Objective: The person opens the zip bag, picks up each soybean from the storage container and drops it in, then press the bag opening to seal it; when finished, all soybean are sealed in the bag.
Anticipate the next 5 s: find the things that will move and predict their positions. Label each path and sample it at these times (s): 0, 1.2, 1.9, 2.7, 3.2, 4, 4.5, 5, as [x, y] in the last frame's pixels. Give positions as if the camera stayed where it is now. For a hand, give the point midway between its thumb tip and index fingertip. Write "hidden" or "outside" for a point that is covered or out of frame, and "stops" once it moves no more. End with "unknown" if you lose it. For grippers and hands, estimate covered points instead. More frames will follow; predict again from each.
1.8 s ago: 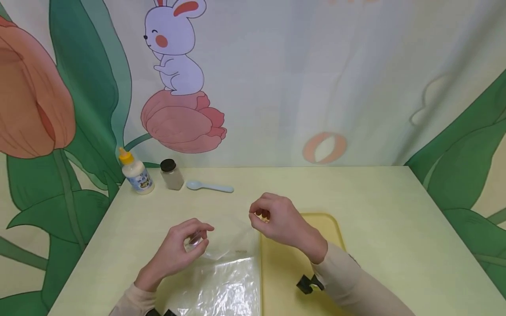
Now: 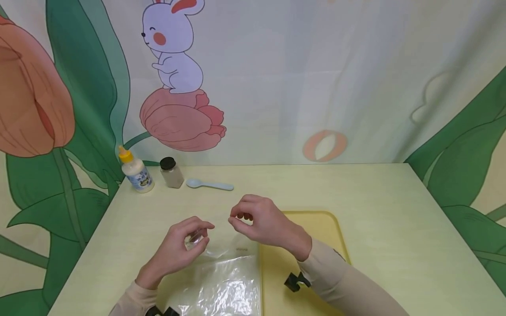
soybean: hidden hidden hidden hidden hidden [270, 212] [266, 210] [257, 207]
right hand: [234, 215] [256, 205] [267, 207] [269, 212] [271, 213] [268, 210] [266, 207] [258, 205]

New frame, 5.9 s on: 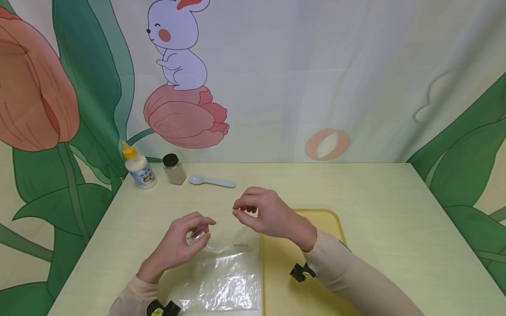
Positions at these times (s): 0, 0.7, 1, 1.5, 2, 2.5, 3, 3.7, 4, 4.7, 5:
right hand: [237, 208] [237, 208] [240, 205] [250, 202] [258, 207] [264, 213] [265, 217] [266, 221] [266, 220] [267, 215] [267, 212]

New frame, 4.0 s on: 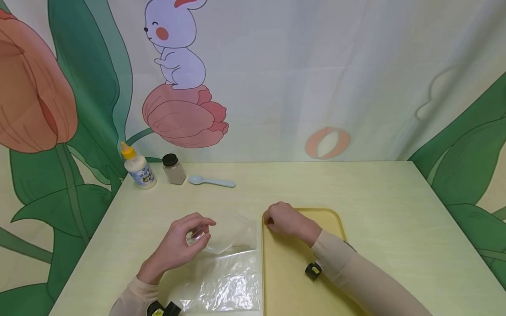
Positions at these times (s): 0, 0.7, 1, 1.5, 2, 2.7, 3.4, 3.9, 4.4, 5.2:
soybean: hidden [267, 218] [269, 215] [267, 211] [260, 207] [246, 208] [227, 218] hidden hidden hidden
right hand: [266, 220] [267, 215] [268, 212] [267, 209] [261, 206] [249, 206] [231, 215] [235, 213] [249, 207] [262, 205]

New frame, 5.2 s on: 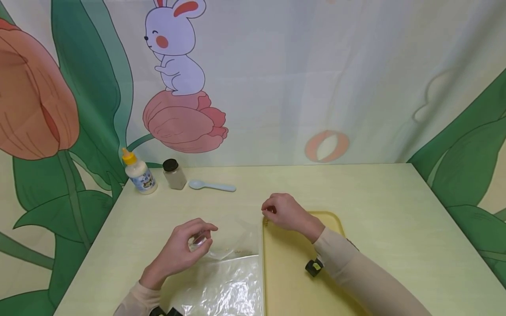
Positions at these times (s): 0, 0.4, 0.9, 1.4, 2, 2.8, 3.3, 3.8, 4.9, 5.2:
soybean: hidden hidden hidden hidden hidden [268, 212] [262, 208] [251, 209] hidden hidden
right hand: [262, 208] [268, 209] [269, 211] [270, 212] [271, 212] [269, 208] [263, 205] [254, 207] [233, 220] [236, 217]

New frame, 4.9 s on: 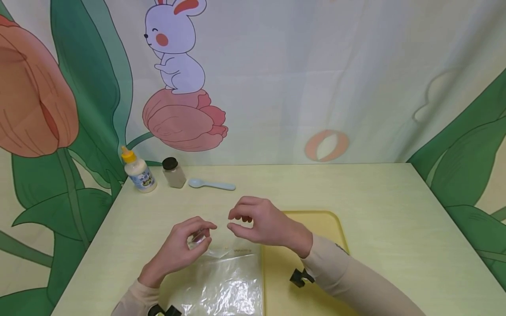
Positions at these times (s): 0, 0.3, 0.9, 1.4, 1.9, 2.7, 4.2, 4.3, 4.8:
right hand: [232, 219] [236, 216] [250, 206] [257, 204] [263, 204] [267, 211] [269, 213] stops

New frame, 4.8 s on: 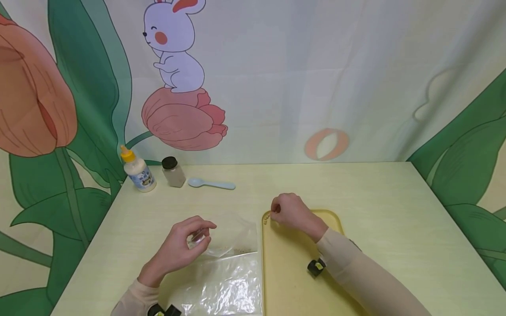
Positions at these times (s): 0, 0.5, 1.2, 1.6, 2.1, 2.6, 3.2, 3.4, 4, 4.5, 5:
soybean: [272, 214] [271, 210] [256, 207] [244, 212] hidden hidden hidden hidden hidden hidden hidden
right hand: [272, 209] [271, 206] [258, 204] [248, 210] [237, 216] [240, 213] [250, 205] [253, 205] [261, 206] [267, 208] [268, 211]

